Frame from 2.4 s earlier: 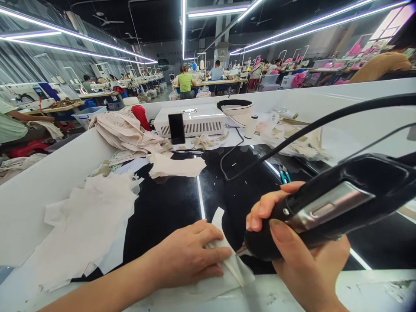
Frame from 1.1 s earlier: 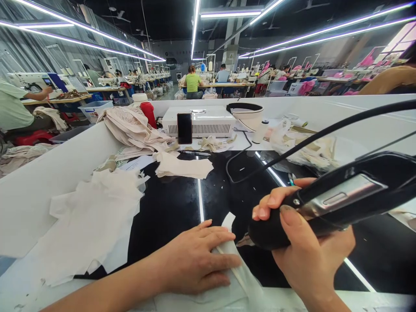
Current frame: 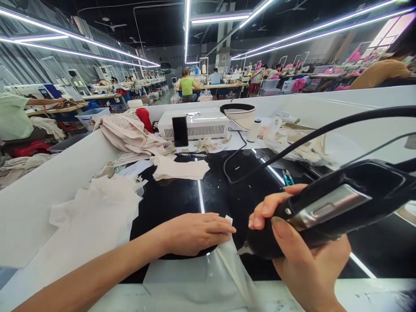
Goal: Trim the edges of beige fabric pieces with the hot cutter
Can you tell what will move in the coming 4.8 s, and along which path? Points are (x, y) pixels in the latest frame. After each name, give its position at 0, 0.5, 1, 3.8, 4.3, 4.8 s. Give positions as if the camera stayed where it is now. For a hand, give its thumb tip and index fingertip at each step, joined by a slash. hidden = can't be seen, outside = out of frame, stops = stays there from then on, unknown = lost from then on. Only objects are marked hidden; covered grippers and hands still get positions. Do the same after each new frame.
black hot cutter: (328, 210) (328, 212) (323, 202) (288, 169) stops
beige fabric piece: (205, 277) (206, 278) (206, 280) hidden (197, 259) (175, 181)
left hand: (215, 240)/(231, 242) (213, 246)/(232, 256) (215, 248)/(233, 258) unknown
right hand: (270, 211)/(287, 194) (271, 212)/(288, 196) (265, 200)/(284, 188) unknown

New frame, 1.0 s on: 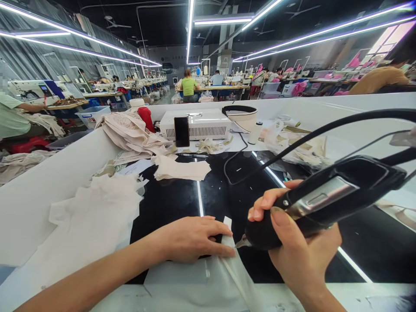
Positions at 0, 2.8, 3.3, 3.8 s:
black hot cutter: (322, 201) (288, 170) stops
beige fabric piece: (205, 279) hidden (197, 257) (176, 180)

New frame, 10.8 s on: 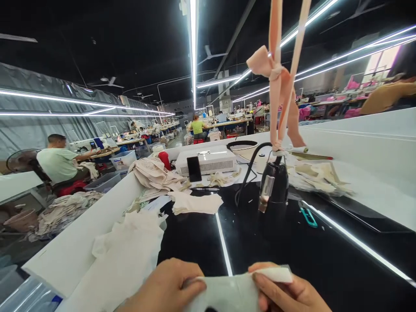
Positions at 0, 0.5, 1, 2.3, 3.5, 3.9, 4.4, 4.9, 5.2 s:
beige fabric piece: (228, 292) (213, 287) (223, 302) (217, 305) stops
left hand: (199, 284)/(194, 296) (209, 288)/(201, 302) (249, 293)/(249, 294) (270, 300)/(270, 292) (270, 300)/(267, 289) (271, 306)/(266, 284) outside/(263, 283) (271, 307)/(263, 284) (271, 309)/(263, 284)

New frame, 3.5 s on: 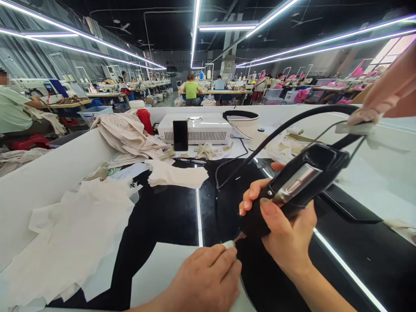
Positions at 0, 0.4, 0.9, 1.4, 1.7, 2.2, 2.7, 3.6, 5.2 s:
black hot cutter: (292, 189) (295, 187) (305, 186) (297, 189) (292, 190) (293, 192) (329, 195) (386, 240) (391, 244)
beige fabric piece: (185, 279) (185, 278) (184, 278) (183, 277) (183, 277) (183, 277) (186, 271) (177, 258) (193, 247)
left hand: (240, 274)/(238, 262) (238, 277)/(237, 258) (239, 282)/(234, 255) (238, 279)/(234, 256) (238, 279)/(233, 256) (239, 276)/(234, 256) (230, 263)/(228, 243) (252, 304)/(243, 273) (229, 291)/(235, 280)
right hand: (257, 193)/(269, 173) (258, 194)/(271, 170) (264, 191)/(278, 167) (258, 190)/(272, 170) (255, 192)/(268, 175) (250, 196)/(265, 184) (270, 197)/(290, 197) (308, 233)/(319, 200) (287, 243)/(309, 229)

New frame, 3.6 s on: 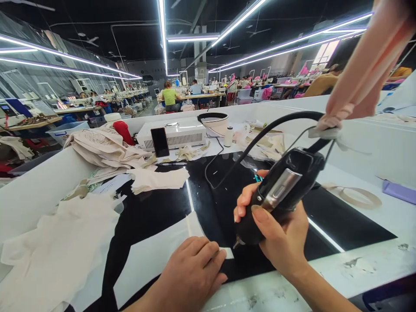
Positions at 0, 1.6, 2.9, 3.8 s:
black hot cutter: (280, 192) (273, 193) (266, 192) (277, 194)
beige fabric piece: (166, 256) (181, 242) (174, 256) (174, 258)
left hand: (232, 275)/(226, 253) (214, 272)/(221, 262) (229, 274)/(228, 263) (228, 273)/(228, 262)
right hand: (249, 202)/(258, 177) (233, 211)/(255, 200) (237, 202)/(248, 178) (247, 198)/(259, 178)

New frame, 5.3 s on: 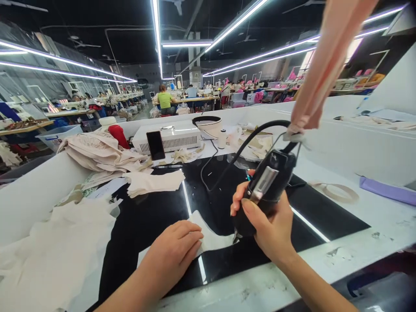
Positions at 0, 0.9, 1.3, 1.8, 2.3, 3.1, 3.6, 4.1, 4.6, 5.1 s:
black hot cutter: (265, 189) (247, 181) (235, 184) (234, 187) (233, 189) (243, 188) (244, 197) (256, 204) (259, 203) (224, 174)
beige fabric piece: (188, 243) (185, 257) (183, 261) (183, 264) (182, 268) (183, 265) (179, 257) (180, 258) (178, 267) (186, 263)
left hand: (200, 240)/(205, 242) (204, 254)/(215, 232) (203, 258)/(214, 234) (203, 257)/(215, 235) (205, 259)/(216, 227) (190, 247)/(195, 249) (178, 235)/(196, 240) (192, 230)/(202, 231) (190, 236)/(199, 237) (192, 236)/(201, 233)
right hand: (236, 195)/(248, 186) (225, 191)/(234, 185) (214, 192)/(225, 185) (215, 193)/(224, 187) (212, 199)/(222, 195) (219, 196)/(230, 188) (218, 200)/(228, 195) (228, 210)/(235, 196) (234, 214)/(240, 191) (204, 180)/(216, 165)

